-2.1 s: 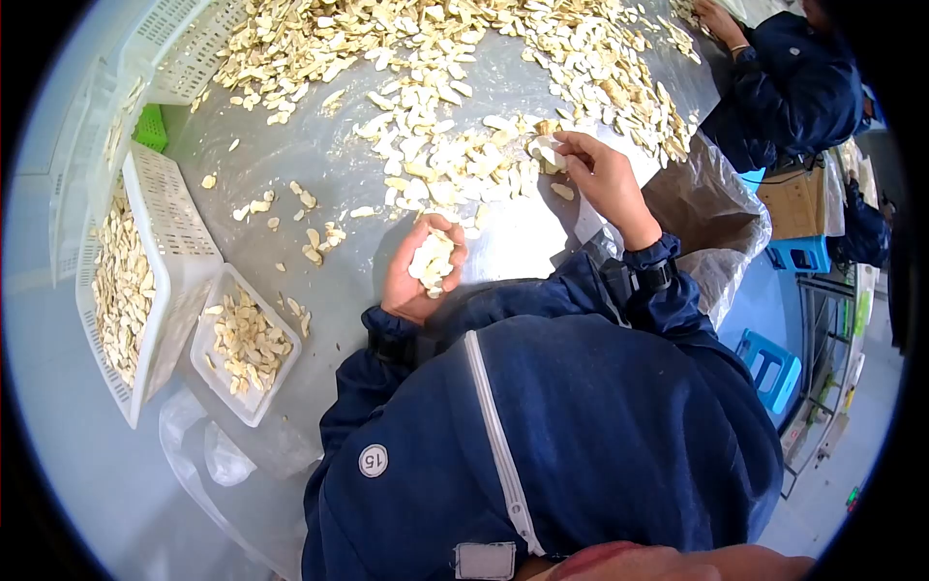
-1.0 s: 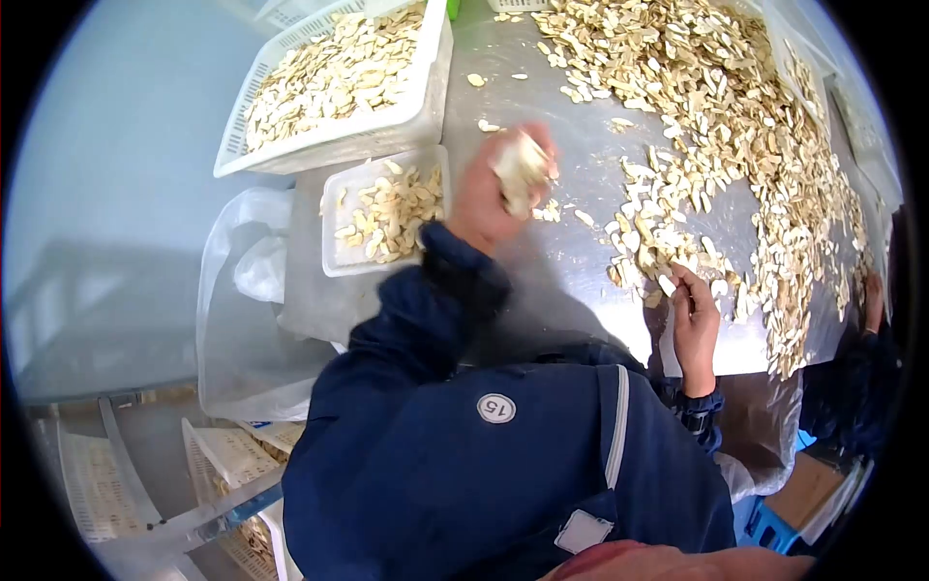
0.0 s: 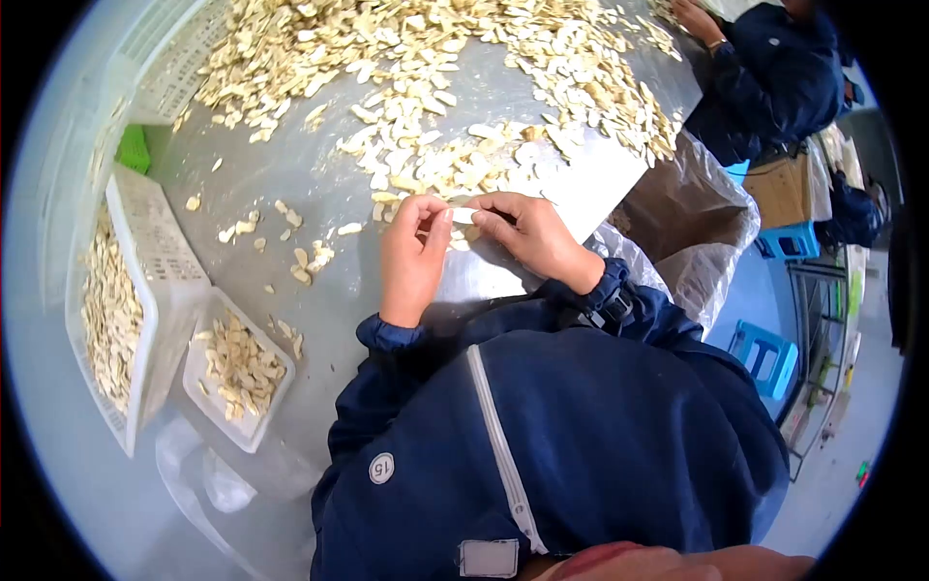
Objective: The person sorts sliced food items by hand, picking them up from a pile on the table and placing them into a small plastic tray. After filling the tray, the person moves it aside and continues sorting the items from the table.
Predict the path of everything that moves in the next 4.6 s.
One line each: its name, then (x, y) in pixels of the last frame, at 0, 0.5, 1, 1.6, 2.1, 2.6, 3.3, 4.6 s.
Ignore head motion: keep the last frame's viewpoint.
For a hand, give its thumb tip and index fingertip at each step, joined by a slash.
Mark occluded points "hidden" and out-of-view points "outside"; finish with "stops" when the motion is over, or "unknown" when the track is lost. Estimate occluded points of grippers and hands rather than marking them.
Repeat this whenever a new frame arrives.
white oval slice: (463, 215) (451, 211) (510, 177) hidden hidden hidden hidden hidden
left hand: (449, 213)/(444, 210) (442, 217)/(437, 217) (492, 182)/(487, 171) (535, 252)/(538, 260) (535, 265)/(531, 278) (510, 286)/(507, 309) (423, 189)/(438, 200) (417, 186)/(431, 194)
right hand: (480, 218)/(470, 210) (478, 208)/(463, 203) (587, 154)/(589, 127) (498, 174)/(490, 140) (582, 163)/(580, 130) (469, 223)/(435, 197) (470, 91)/(448, 71) (445, 127)/(420, 97)

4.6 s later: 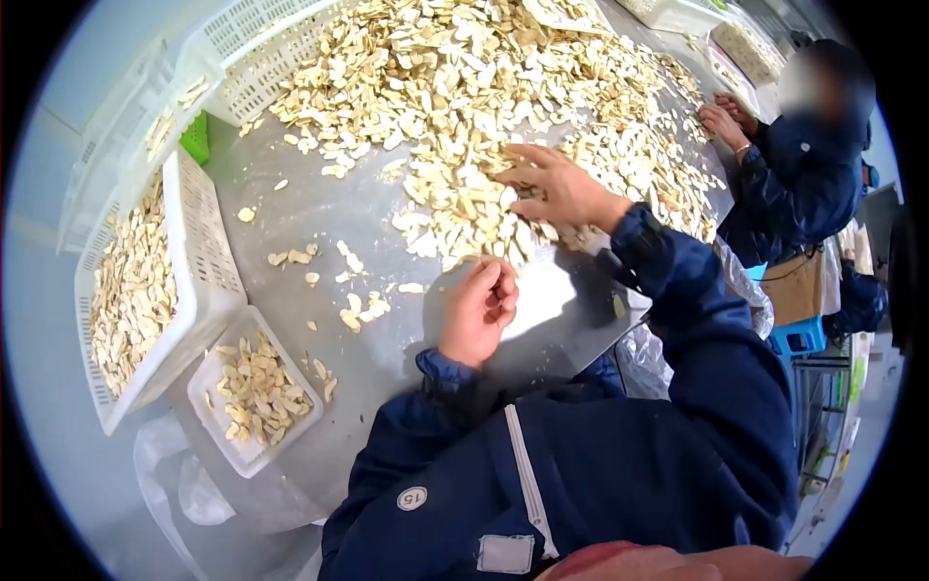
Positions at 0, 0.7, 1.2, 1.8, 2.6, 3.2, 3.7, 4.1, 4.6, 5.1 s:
pale yellowish slice: hidden hidden hidden hidden hidden hidden hidden (624, 239) (544, 300) (542, 307)
left hand: (492, 263)/(502, 273) (544, 296)/(552, 314) (549, 304)/(554, 326) (551, 310)/(559, 328) (552, 311)/(557, 332) (552, 309)/(557, 330) (552, 308)/(557, 329) (549, 303)/(560, 317) (539, 291)/(541, 295) (542, 296)/(545, 291)
right hand: (519, 210)/(501, 176) (626, 247)/(624, 223) (561, 243)/(556, 230) (509, 255)/(500, 238) (642, 269)/(643, 250) (633, 241)/(631, 219) (597, 264)/(603, 243) (627, 247)/(624, 233) (576, 304)/(566, 281) (665, 263)/(666, 242)

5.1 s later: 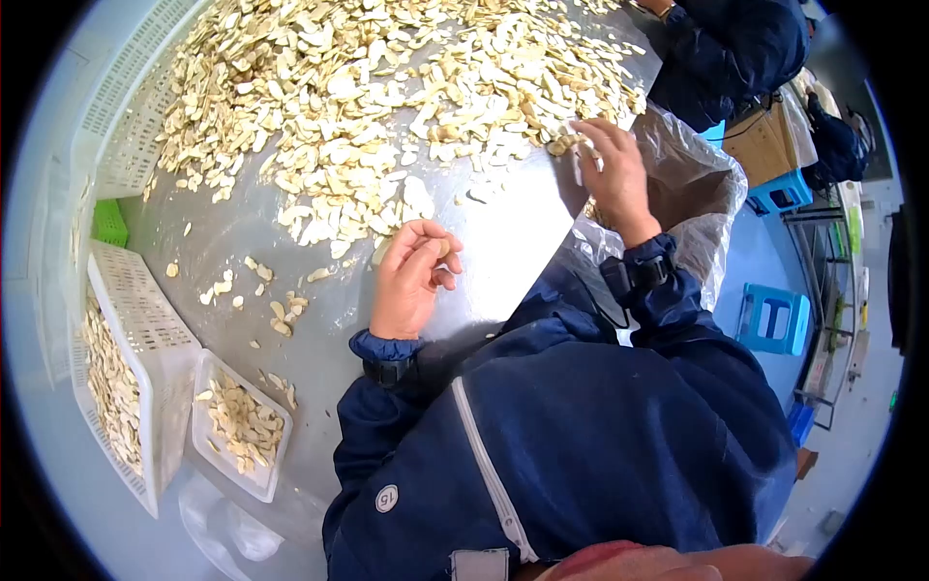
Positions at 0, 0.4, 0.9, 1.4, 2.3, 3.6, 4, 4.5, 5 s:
left hand: (435, 237)/(441, 230) (442, 246)/(449, 233) (441, 246)/(450, 232) (442, 255)/(447, 230) (439, 244)/(449, 236) stops
right hand: (583, 150)/(576, 127) (614, 138)/(605, 118) (595, 131)/(597, 103) (592, 134)/(590, 116) (591, 129)/(577, 102) (521, 129)/(514, 110) (531, 130)/(517, 120) (464, 127)/(469, 119) (447, 108)/(456, 102)

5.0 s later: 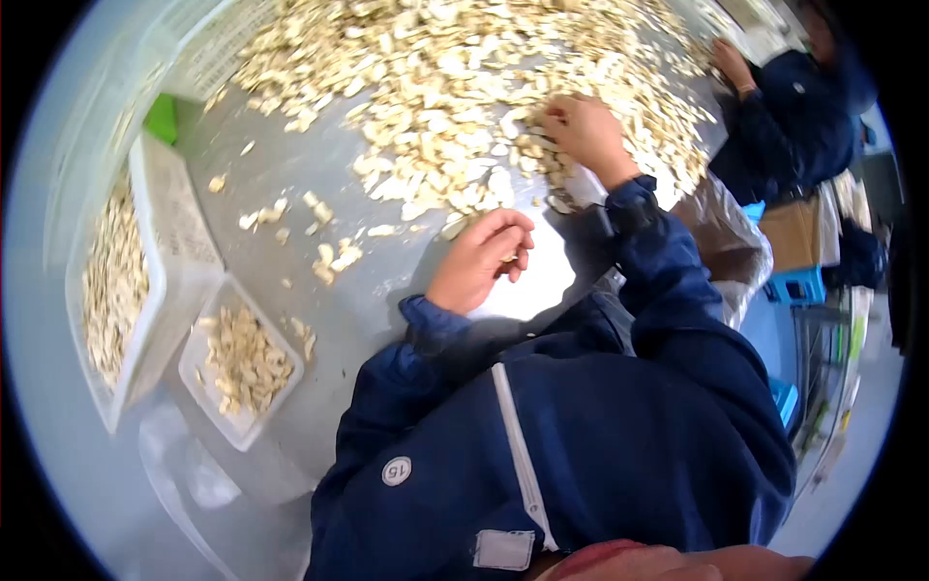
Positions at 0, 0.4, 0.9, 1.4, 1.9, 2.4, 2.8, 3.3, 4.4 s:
left hand: (521, 231)/(533, 232) (510, 236)/(525, 249) (519, 234)/(532, 239) (531, 250)/(541, 256) (538, 261)/(548, 266) (538, 260)/(548, 266) (540, 262)/(549, 267) (541, 266)/(547, 271) (509, 219)/(526, 231)
right hand: (547, 117)/(553, 115) (333, 269)/(301, 228) (587, 194)/(574, 177) (568, 147)/(563, 133) (596, 159)/(591, 144) (540, 182)/(534, 169) (569, 123)/(574, 112) (359, 228)/(319, 196) (535, 215)/(517, 202)

